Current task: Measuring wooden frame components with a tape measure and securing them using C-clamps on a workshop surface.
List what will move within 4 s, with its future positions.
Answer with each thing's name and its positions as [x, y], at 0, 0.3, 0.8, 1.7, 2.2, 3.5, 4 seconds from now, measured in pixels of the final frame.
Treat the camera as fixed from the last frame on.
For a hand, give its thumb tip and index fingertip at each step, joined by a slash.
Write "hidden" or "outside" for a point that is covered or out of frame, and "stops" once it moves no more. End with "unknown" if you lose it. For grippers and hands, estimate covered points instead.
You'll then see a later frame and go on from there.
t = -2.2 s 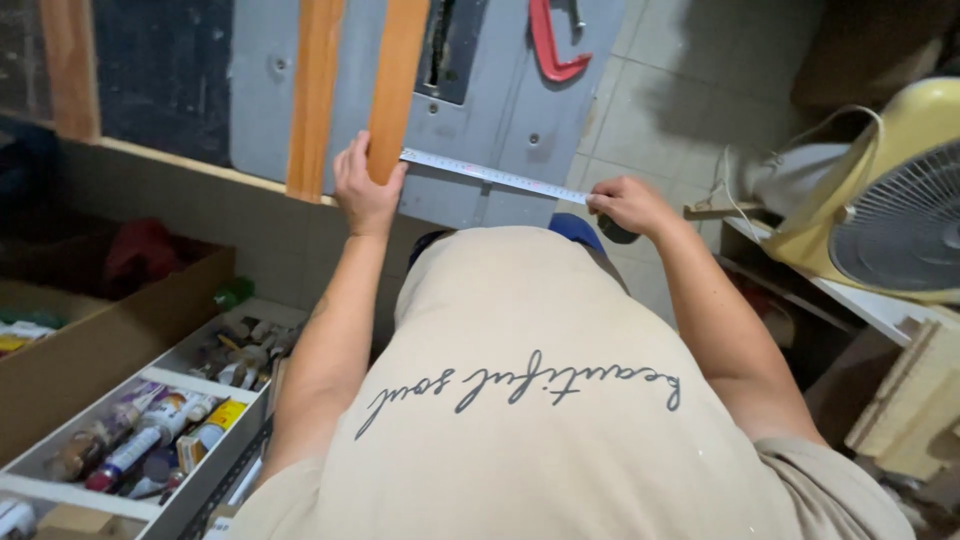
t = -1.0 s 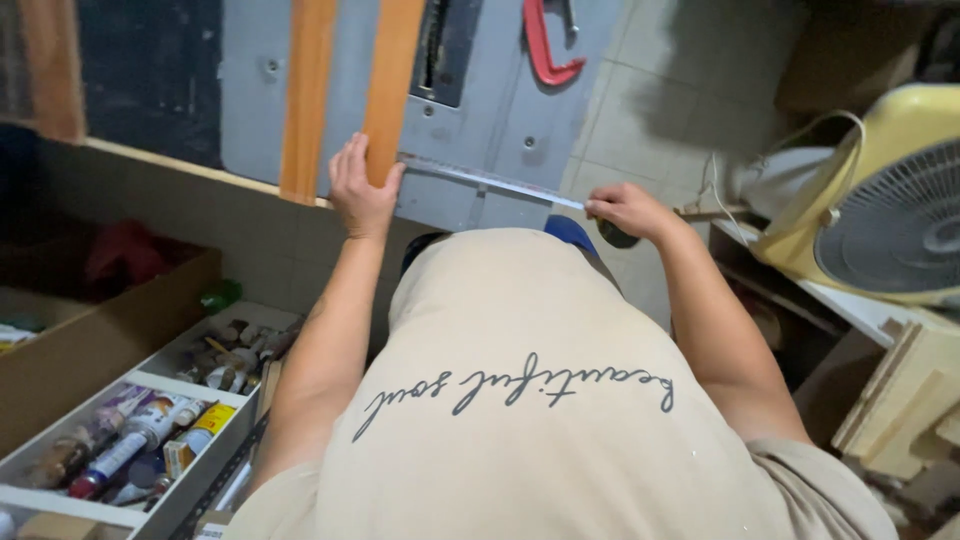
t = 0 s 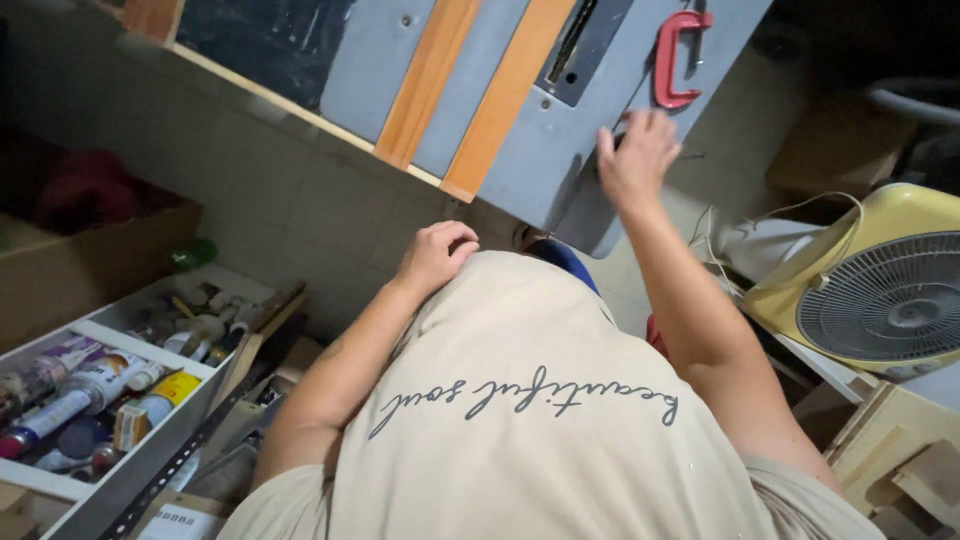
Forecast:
red C-clamp: [679, 58] [679, 45] [670, 44] [536, 178] [450, 282] [464, 222] [460, 221]
left hand: [477, 244]/[476, 241] [441, 256]/[443, 255] [483, 299]/[483, 291] [391, 276]/[423, 289] [439, 300]/[443, 296] [441, 235]/[433, 244] [423, 264]/[423, 254]
right hand: [606, 134]/[629, 119] [634, 82]/[679, 65] [650, 67]/[691, 58] [549, 187]/[575, 192] [478, 278]/[477, 257] [483, 208]/[484, 206] [478, 210]/[480, 206]

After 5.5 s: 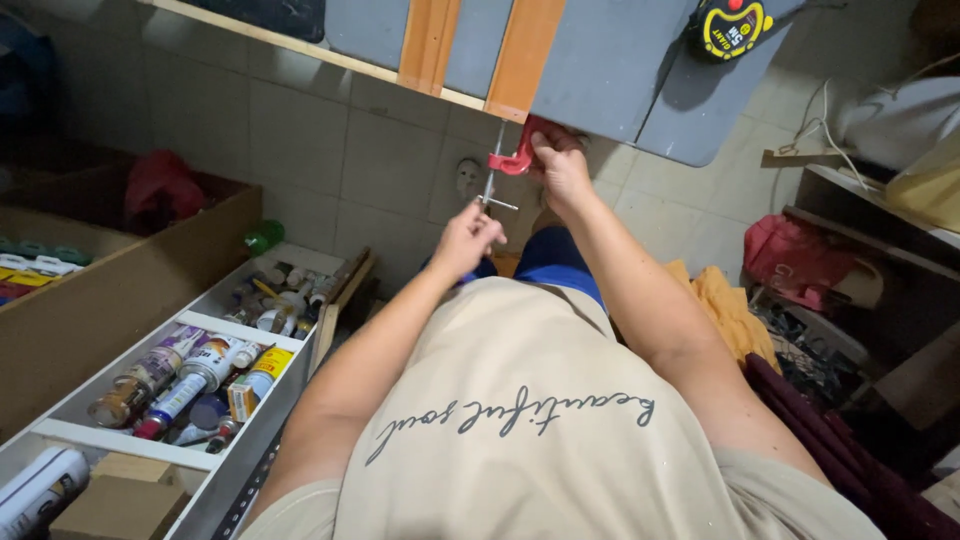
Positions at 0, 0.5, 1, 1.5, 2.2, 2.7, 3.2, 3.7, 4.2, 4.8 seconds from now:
left hand: [499, 223]/[501, 209] [498, 221]/[505, 187] [471, 186]/[503, 188] [516, 219]/[523, 206] [494, 201]/[488, 189] [491, 202]/[491, 194] [507, 206]/[500, 186] [481, 195]/[480, 197] [486, 201]/[476, 186] [505, 199]/[492, 200]

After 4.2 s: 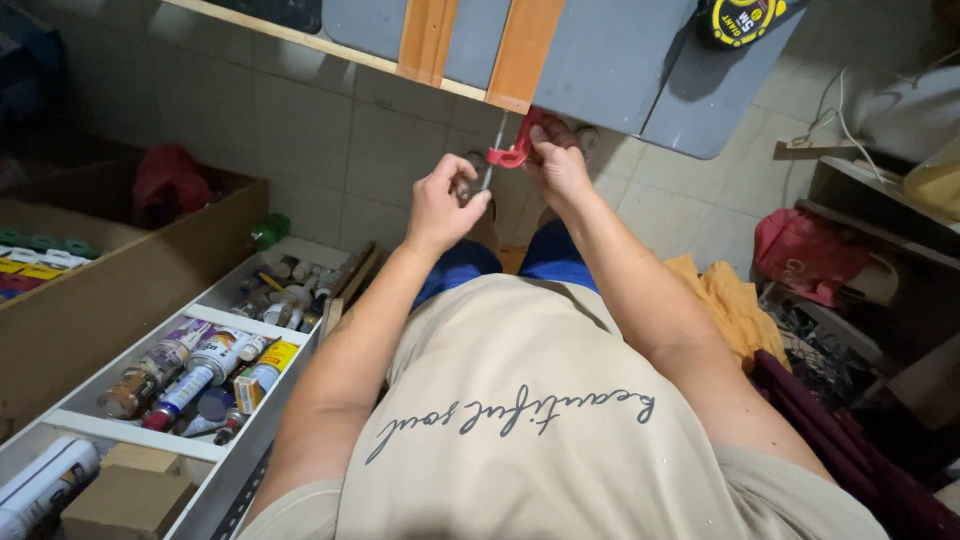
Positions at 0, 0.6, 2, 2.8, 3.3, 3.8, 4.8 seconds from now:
left hand: [485, 197]/[475, 182] [505, 194]/[492, 196] [491, 192]/[511, 187] [501, 198]/[485, 175] [510, 202]/[501, 190] [487, 192]/[476, 199] [498, 199]/[484, 200]

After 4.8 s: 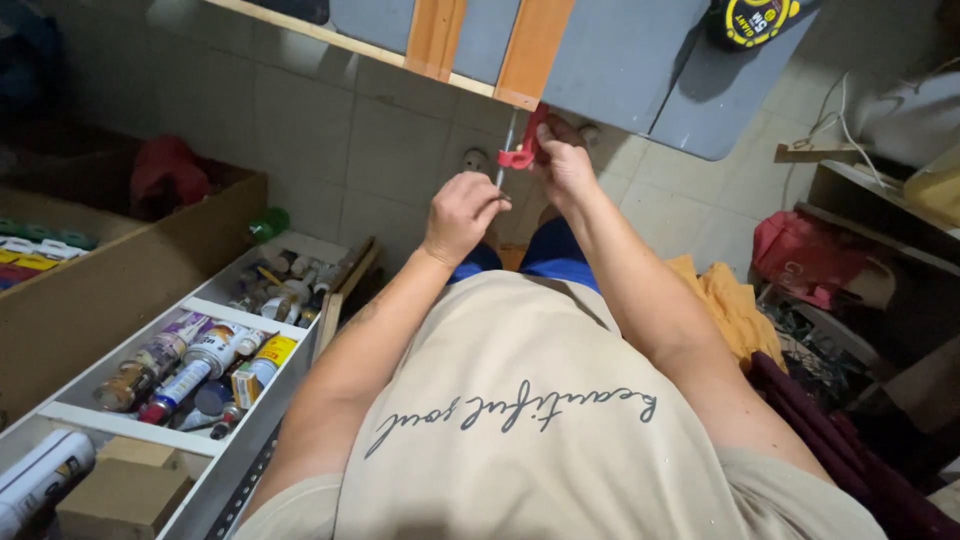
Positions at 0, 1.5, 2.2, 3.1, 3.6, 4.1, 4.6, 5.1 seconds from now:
left hand: [507, 195]/[494, 195] [484, 184]/[486, 170] [487, 176]/[510, 191] [494, 181]/[495, 183] [483, 195]/[466, 185] [493, 176]/[506, 179] [510, 215]/[512, 198] [513, 187]/[526, 187]

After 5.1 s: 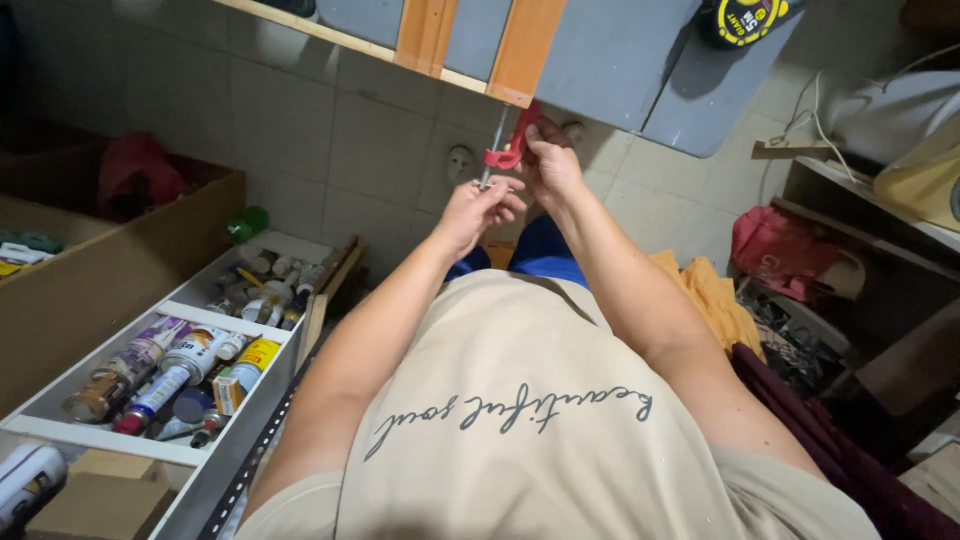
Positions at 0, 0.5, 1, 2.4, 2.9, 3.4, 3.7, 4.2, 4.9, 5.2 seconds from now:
left hand: [507, 184]/[519, 184] [488, 189]/[481, 174] [497, 186]/[475, 171] [495, 180]/[487, 181] [471, 168]/[493, 171] [494, 179]/[476, 184] [486, 186]/[473, 169] [494, 178]/[485, 177] [497, 183]/[478, 170] [490, 183]/[471, 184]

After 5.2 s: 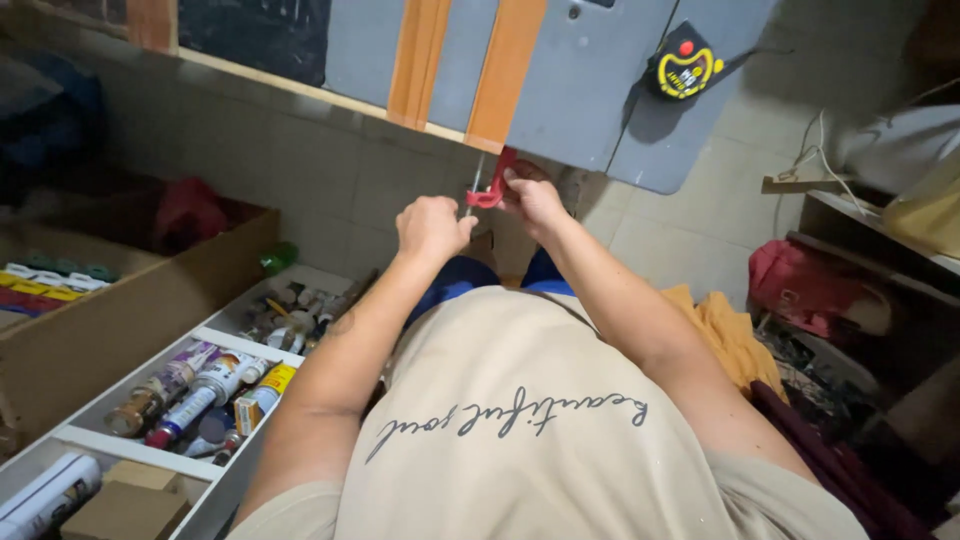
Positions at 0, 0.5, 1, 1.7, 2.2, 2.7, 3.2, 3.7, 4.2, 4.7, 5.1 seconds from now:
black and yellow tape measure: [684, 66] [684, 66] [675, 104] [749, 159] [767, 161] [771, 157] [760, 207] outside outside outside outside
left hand: [471, 220]/[455, 220] [475, 220]/[463, 226] [576, 192]/[564, 182] [597, 111]/[591, 109] [539, 68]/[536, 75] [537, 67]/[535, 74] [667, 159]/[661, 154] outside outside outside outside
right hand: [502, 168]/[505, 164] [607, 132]/[623, 114] [665, 141]/[672, 52] [728, 175]/[734, 148] [763, 141]/[747, 149] [760, 136]/[749, 143] [744, 189]/[729, 190] outside outside outside outside

